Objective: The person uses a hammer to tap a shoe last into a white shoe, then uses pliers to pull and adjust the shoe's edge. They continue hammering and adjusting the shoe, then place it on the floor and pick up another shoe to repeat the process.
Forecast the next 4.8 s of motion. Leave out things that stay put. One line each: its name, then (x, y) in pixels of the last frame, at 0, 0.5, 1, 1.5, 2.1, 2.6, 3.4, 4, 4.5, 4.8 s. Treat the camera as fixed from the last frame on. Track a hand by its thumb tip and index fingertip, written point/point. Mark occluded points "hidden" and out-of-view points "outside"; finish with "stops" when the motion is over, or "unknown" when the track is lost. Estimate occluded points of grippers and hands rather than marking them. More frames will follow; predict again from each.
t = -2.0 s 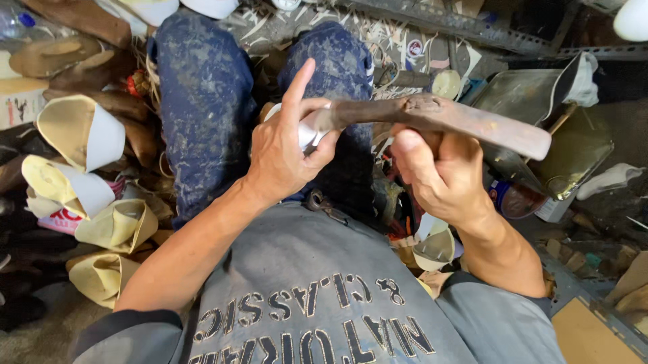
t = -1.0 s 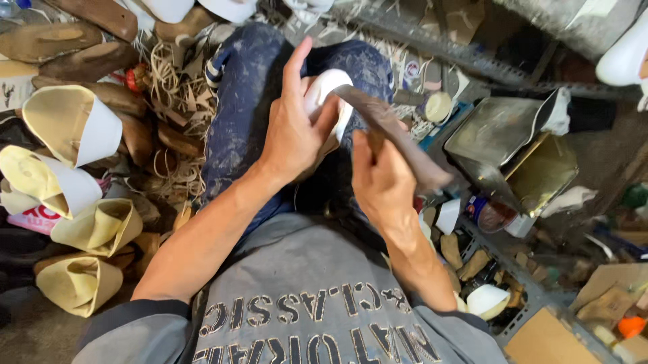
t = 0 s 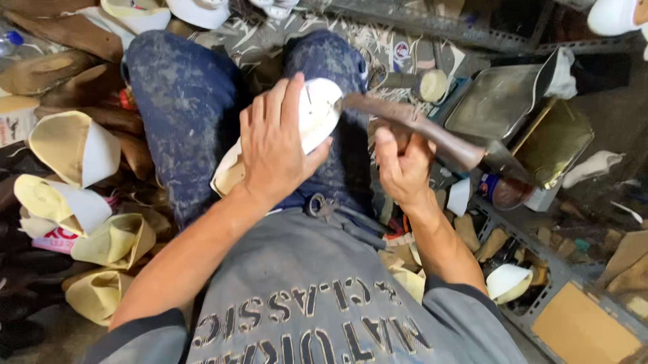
white shoe on a wooden last: (283, 133) (282, 135) (283, 141) (257, 142) (294, 168) (288, 142) (283, 134) (302, 166) (312, 146) (335, 137)
cobbler's hammer: (410, 121) (392, 147) (384, 134) hidden hidden hidden hidden hidden hidden hidden
metal lasting pliers: (344, 218) (344, 218) (344, 218) (344, 218) (344, 218) (344, 218) hidden hidden (382, 217) (380, 179)
left hand: (327, 144)/(299, 81) (332, 134)/(301, 82) (333, 134)/(305, 85) (210, 146)/(285, 79) (214, 131)/(285, 81) (252, 123)/(307, 107) (244, 117)/(294, 104) (258, 159)/(296, 163) (321, 147)/(311, 103) (345, 142)/(338, 104)
right hand: (386, 137)/(394, 137) (380, 144)/(376, 139) (369, 130)/(365, 126) unknown

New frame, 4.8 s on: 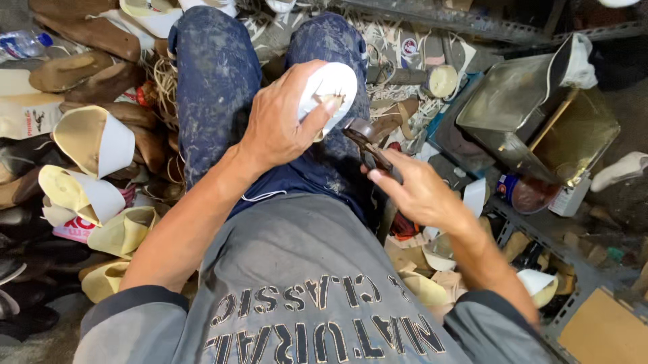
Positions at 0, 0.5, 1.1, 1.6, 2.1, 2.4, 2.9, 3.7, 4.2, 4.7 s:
white shoe on a wooden last: (322, 103) (332, 112) (303, 105) (329, 119) (324, 119) (316, 123) (297, 120) (315, 105) (312, 117) (309, 113)
metal lasting pliers: (375, 154) (384, 128) (398, 168) (387, 135) (393, 138) (390, 136) (369, 148) (369, 125) (376, 128) (365, 144)
left hand: (332, 107)/(325, 70) (331, 125)/(345, 82) (304, 98)/(306, 58) (333, 139)/(351, 84) (340, 133)/(350, 103) (345, 136)/(352, 88) (332, 116)/(339, 86) (319, 108)/(334, 76) (333, 119)/(346, 84) (329, 111)/(339, 83)
right hand: (374, 176)/(365, 165) (405, 149)/(393, 151) (402, 191)/(407, 180) (399, 158)/(376, 147) (417, 159)/(396, 138) (454, 134)/(428, 124) (404, 154)/(409, 157) (383, 147)/(369, 122) (423, 137)/(402, 110) (383, 164)/(388, 144)

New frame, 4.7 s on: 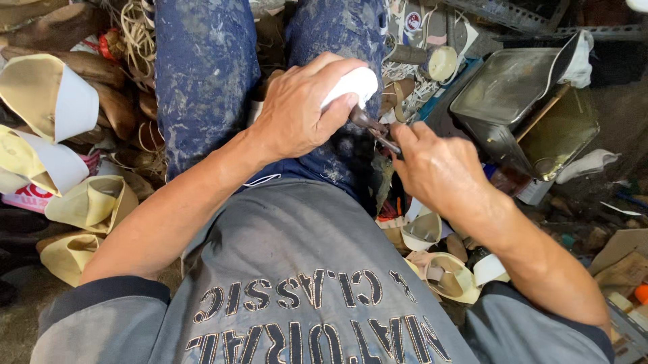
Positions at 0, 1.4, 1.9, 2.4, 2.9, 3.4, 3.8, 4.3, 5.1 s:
white shoe on a wooden last: (326, 97) (327, 96) (329, 85) (339, 105) (317, 112) (299, 112) (303, 110) (297, 111) (304, 110)
cobbler's hammer: hidden hidden hidden hidden hidden hidden (473, 152) (464, 138) (451, 109)
metal lasting pliers: (383, 136) (372, 135) (378, 103) (377, 147) (358, 184) stops
left hand: (350, 97)/(363, 65) (337, 80)/(354, 51) (344, 72)/(359, 52) (352, 107)/(366, 74) (374, 118)/(373, 88) (369, 111)/(358, 61) (370, 113)/(357, 41) (367, 112)/(351, 33) (364, 112)/(357, 30)
right hand: (395, 157)/(403, 137) (383, 155)/(372, 127) (390, 123)/(389, 130) (384, 158)/(392, 155) (384, 180)/(374, 151) unknown

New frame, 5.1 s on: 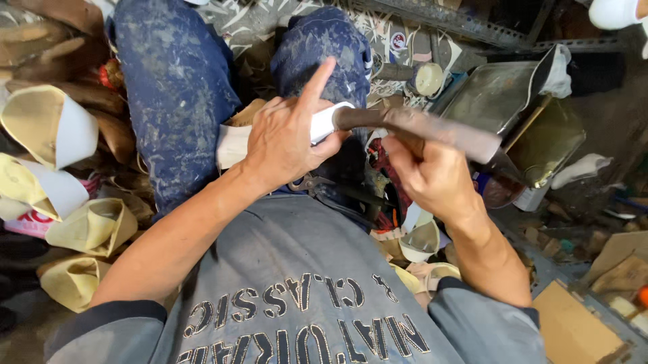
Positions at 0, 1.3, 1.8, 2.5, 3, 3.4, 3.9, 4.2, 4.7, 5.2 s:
white shoe on a wooden last: (283, 133) (302, 152) (316, 150) (320, 104) (321, 102) (314, 105) (296, 108) (273, 129) (277, 114) (273, 119)
cobbler's hammer: (417, 127) (420, 159) (441, 145) (373, 123) (380, 119) (400, 114) (402, 124) (414, 137) (515, 190) (425, 121)
left hand: (341, 133)/(326, 60) (350, 156)/(330, 85) (344, 151)/(324, 82) (342, 96)/(294, 32) (340, 92)/(292, 27) (335, 92)/(288, 24) (326, 86)/(293, 17) (338, 144)/(336, 68) (320, 131)/(297, 65) (313, 136)/(294, 71)
right hand: (397, 136)/(393, 114) (394, 165)/(369, 147) (411, 159)/(411, 164) (360, 137)/(369, 122) (369, 129)/(373, 113) (364, 121)/(361, 105) (366, 143)/(378, 175) (401, 136)/(406, 110) (495, 195)/(485, 150) (398, 131)/(384, 144)

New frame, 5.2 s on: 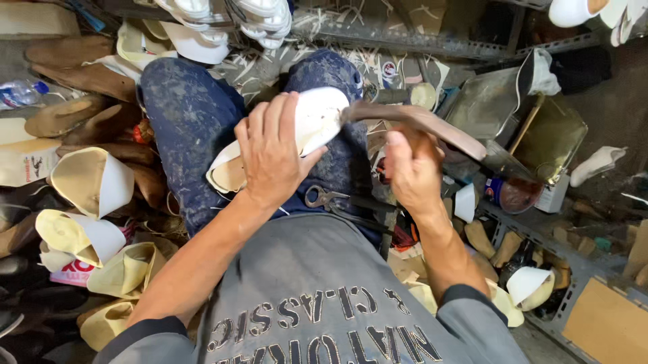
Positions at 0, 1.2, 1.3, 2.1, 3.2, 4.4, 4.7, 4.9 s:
white shoe on a wooden last: (281, 139) (300, 160) (299, 159) (308, 156) (307, 159) (302, 153) stops
cobbler's hammer: (413, 121) (418, 155) (428, 160) (435, 155) (435, 149) (423, 150) (406, 145) (434, 123)
left hand: (318, 150)/(295, 96) (355, 155)/(339, 140) (355, 158)/(340, 141) (360, 164)/(349, 138) (357, 162)/(348, 148) (356, 158)/(344, 143) (354, 155)/(347, 142) (353, 156)/(337, 147)
right hand: (391, 133)/(381, 147) (398, 161)/(393, 140) (397, 165)/(388, 145) (405, 163)/(408, 167) (409, 152)/(413, 149) (398, 148)/(396, 144) (395, 149)/(391, 134) (404, 136)/(405, 133)

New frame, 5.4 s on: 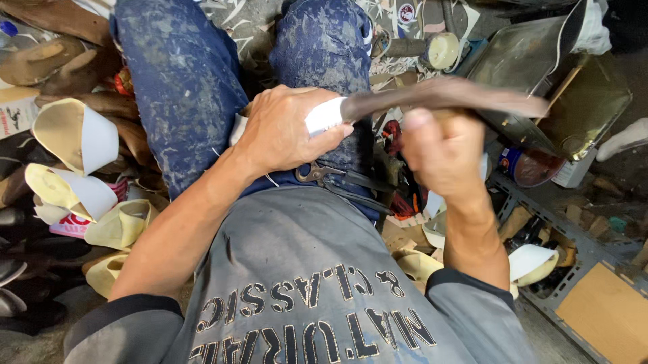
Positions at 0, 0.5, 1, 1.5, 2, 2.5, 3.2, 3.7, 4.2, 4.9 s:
white shoe on a wooden last: (294, 121) (300, 146) (298, 143) (295, 142) (291, 137) (287, 139) (287, 139) (284, 146) (267, 148) (244, 147)
cobbler's hammer: (443, 99) (439, 132) (416, 193) (446, 167) (438, 153) (424, 135) (389, 179) (395, 155) (381, 175) (344, 161)
left hand: (342, 129)/(339, 110) (344, 177)/(348, 140) (344, 172)/(344, 137) (331, 162)/(329, 132) (323, 160)/(322, 127) (314, 170)/(320, 132) (319, 161)/(319, 134) (313, 173)/(312, 141) (289, 175)/(297, 137) (256, 179)/(256, 141)
right hand: (416, 108)/(411, 165) (407, 141)/(411, 167) (400, 194)/(396, 190) (408, 168)/(408, 158) (400, 163)/(406, 163) (394, 158)/(393, 166) (375, 179)/(383, 172) (367, 162)/(369, 152) (347, 178)/(354, 170) (287, 179)/(313, 184)

